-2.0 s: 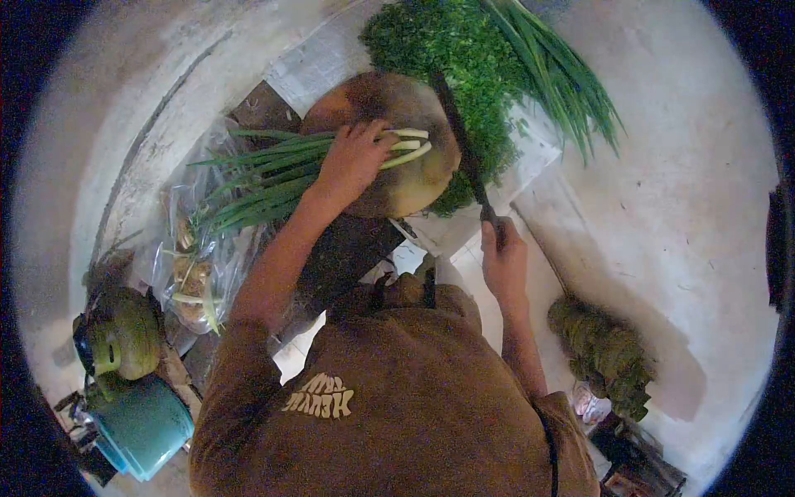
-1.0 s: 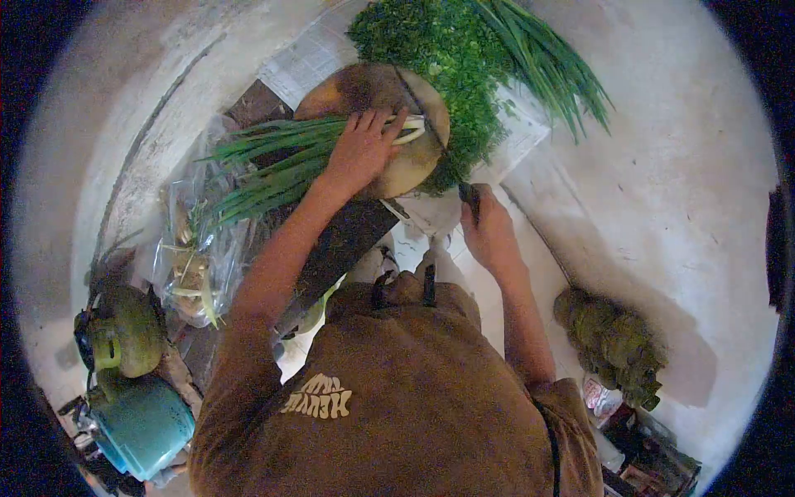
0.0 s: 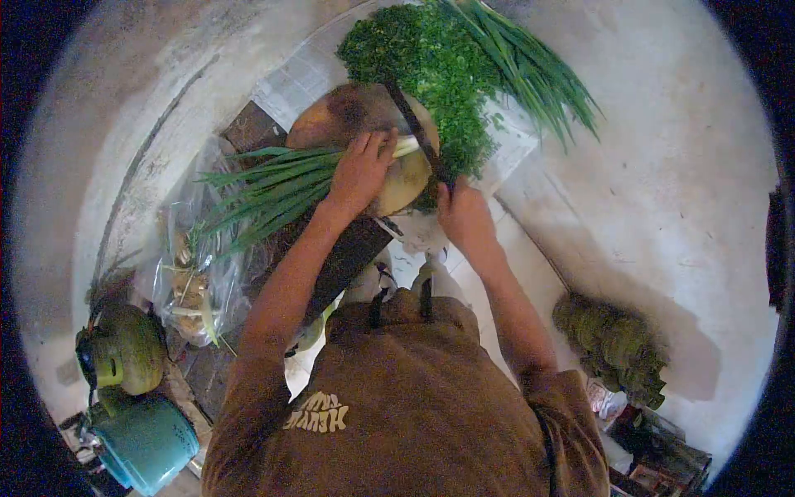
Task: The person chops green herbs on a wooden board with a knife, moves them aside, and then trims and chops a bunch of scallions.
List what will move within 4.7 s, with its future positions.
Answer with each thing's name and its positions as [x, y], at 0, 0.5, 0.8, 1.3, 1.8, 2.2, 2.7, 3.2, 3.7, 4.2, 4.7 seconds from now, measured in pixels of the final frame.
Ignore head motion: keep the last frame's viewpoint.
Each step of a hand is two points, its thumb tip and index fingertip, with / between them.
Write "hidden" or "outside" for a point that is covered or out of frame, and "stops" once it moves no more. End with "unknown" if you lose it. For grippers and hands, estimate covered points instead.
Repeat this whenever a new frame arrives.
long dark knife: [419, 134] [432, 127] [419, 129] [422, 128] [416, 131] [416, 131] [409, 114] [408, 118] [410, 119] [416, 132] [416, 133]
left hand: [390, 161]/[396, 134] [391, 165]/[395, 143] [392, 174]/[398, 155] [398, 167]/[398, 150] [394, 169]/[396, 152] [388, 180]/[397, 163] [386, 181]/[395, 165] [390, 177]/[394, 164] stops
right hand: [440, 188]/[454, 190] [453, 177]/[468, 182] [442, 183]/[455, 187] [445, 173]/[457, 182] [437, 182]/[446, 189] [430, 183]/[442, 191] [417, 163]/[429, 167] [420, 175]/[432, 183] [415, 176]/[432, 180] [427, 185]/[440, 194] [430, 190]/[440, 201]

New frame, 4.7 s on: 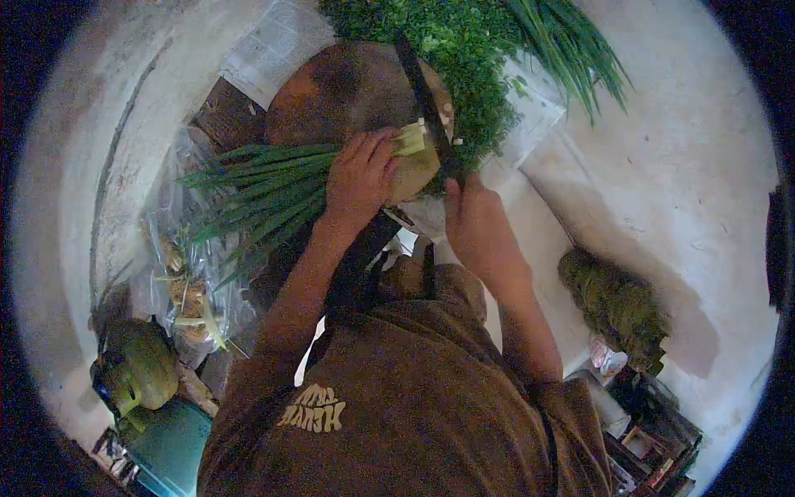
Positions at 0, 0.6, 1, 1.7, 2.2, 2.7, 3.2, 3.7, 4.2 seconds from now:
long dark knife: [429, 109] [418, 99] [517, 94] [518, 116] [463, 179] [456, 147] [451, 137] [458, 187] [467, 139]
bunch of scallions: [293, 178] [288, 176] [295, 157] [295, 157] [295, 157] [295, 157] [295, 157] [283, 160] [284, 155]
left hand: [396, 160]/[394, 143] [386, 153]/[383, 135] [432, 147]/[433, 132] [428, 121]/[421, 109] [391, 150]/[386, 139] [418, 151]/[412, 136] [415, 148]/[411, 133] [367, 136]/[348, 92] [357, 133]/[352, 101]
right hand: [449, 184]/[460, 193] [428, 150]/[443, 156] [523, 158]/[526, 163] [531, 187]/[533, 194] [499, 253]/[509, 251] [479, 221]/[490, 225] [476, 213]/[483, 217] [495, 260]/[505, 259] [502, 213]/[514, 214]

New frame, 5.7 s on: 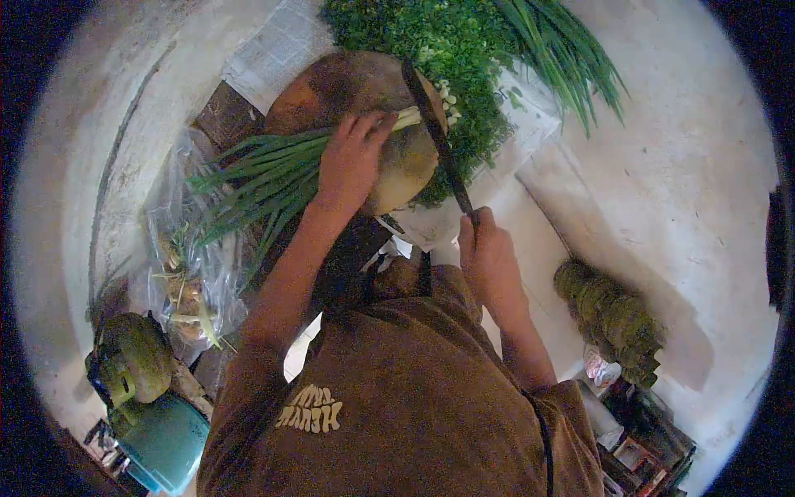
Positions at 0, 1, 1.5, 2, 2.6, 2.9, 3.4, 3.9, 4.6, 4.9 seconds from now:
long dark knife: [440, 140] [445, 132] [428, 122] [428, 122] [427, 122] [415, 109] [421, 115] [418, 118] [414, 116] [417, 111]
bunch of scallions: [294, 162] [290, 161] [290, 162] [298, 167] [301, 172] [298, 176] stops
left hand: [370, 147]/[392, 117] [371, 145]/[393, 115] [370, 145]/[391, 123] [373, 157]/[393, 133] [376, 163]/[396, 138] [374, 168]/[391, 142] [372, 172]/[390, 145] stops
right hand: [462, 222]/[475, 226] [466, 200]/[479, 207] [451, 194]/[458, 200] [453, 190]/[459, 192] [447, 195]/[458, 202] [441, 179]/[454, 178] [438, 188]/[454, 192] [439, 196]/[450, 199] [427, 179]/[437, 183] [434, 185]/[448, 184]

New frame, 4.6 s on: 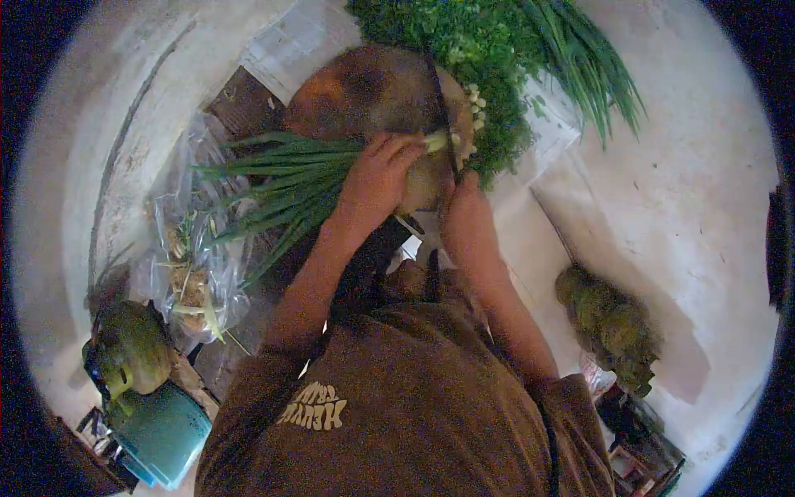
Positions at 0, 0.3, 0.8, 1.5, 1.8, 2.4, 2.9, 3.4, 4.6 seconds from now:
long dark knife: [443, 118] [451, 114] [440, 117] [441, 121] [447, 117] [443, 113] [442, 115] [433, 99] [449, 108]
right hand: [453, 182]/[461, 187] [464, 190]/[476, 189] [448, 187]/[456, 196] [448, 193]/[455, 198] [456, 180]/[468, 189] [449, 187]/[459, 193] [450, 189]/[458, 190] [436, 157]/[447, 164] [455, 169]/[467, 180]

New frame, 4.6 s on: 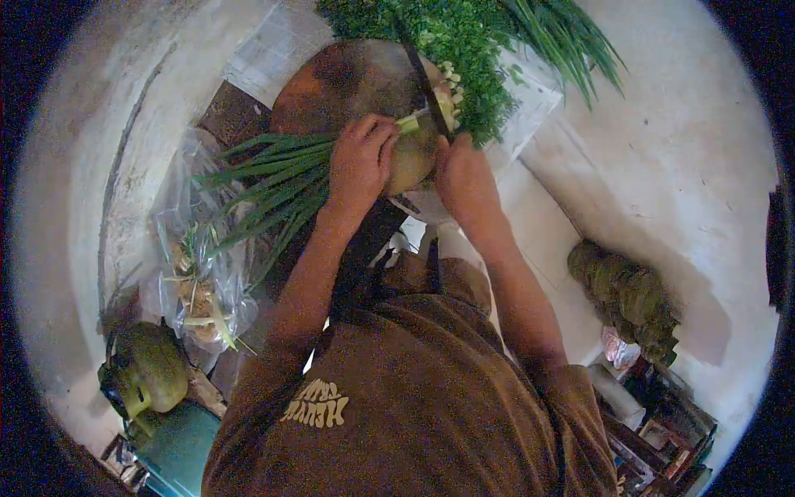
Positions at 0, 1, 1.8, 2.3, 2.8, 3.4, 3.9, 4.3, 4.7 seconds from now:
long dark knife: [424, 84] [443, 119] [478, 144] [464, 133] [480, 109] [540, 85] [480, 95] [463, 129] [465, 149]
bunch of scallions: [301, 168] [301, 166] [302, 166] [304, 165] [292, 155] [304, 146] stops
left hand: [393, 139]/[394, 129] [394, 136]/[393, 127] [395, 136]/[394, 130] [394, 144]/[396, 131] [374, 120]/[378, 103] [446, 103]/[453, 90] [424, 133]/[422, 120] [419, 139]/[415, 126] [407, 136]/[402, 126]
right hand: [439, 142]/[454, 152] [475, 199]/[490, 204] [502, 220]/[511, 226] [490, 203]/[500, 209] [502, 185]/[506, 192] [554, 160]/[542, 169] [511, 172]/[510, 177] [489, 206]/[493, 211] [496, 229]/[495, 232]

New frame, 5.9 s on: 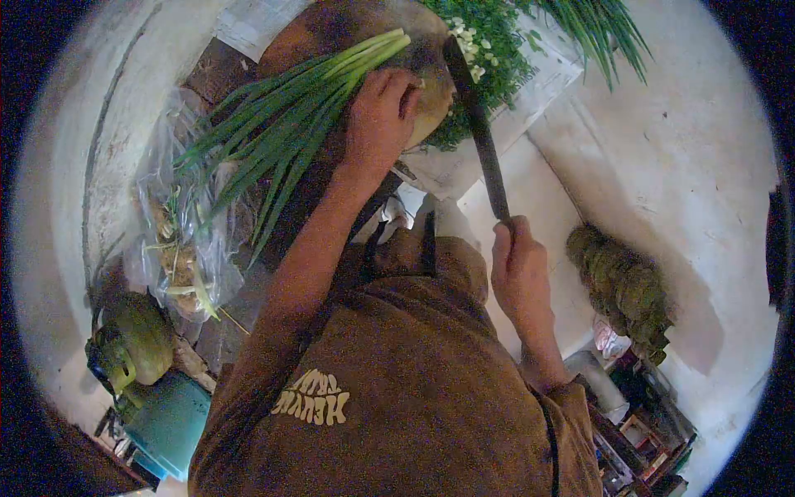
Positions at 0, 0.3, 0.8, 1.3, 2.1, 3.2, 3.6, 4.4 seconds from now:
long dark knife: [481, 133] [457, 134] [452, 141] [458, 134] [465, 139] [453, 125] [453, 125] [455, 95]
left hand: [415, 93]/[413, 83] [411, 95]/[409, 84] [410, 94]/[409, 84] [413, 95]/[411, 83] [425, 90]/[424, 80] [420, 93]/[419, 78] [420, 91]/[417, 79] [378, 83]/[367, 40]
right hand: [499, 228]/[504, 232] [480, 233]/[488, 233] [473, 238]/[484, 236] [476, 232]/[488, 232] [483, 236]/[495, 242] [469, 223]/[481, 227] [468, 221]/[475, 225] [485, 176]/[493, 184]

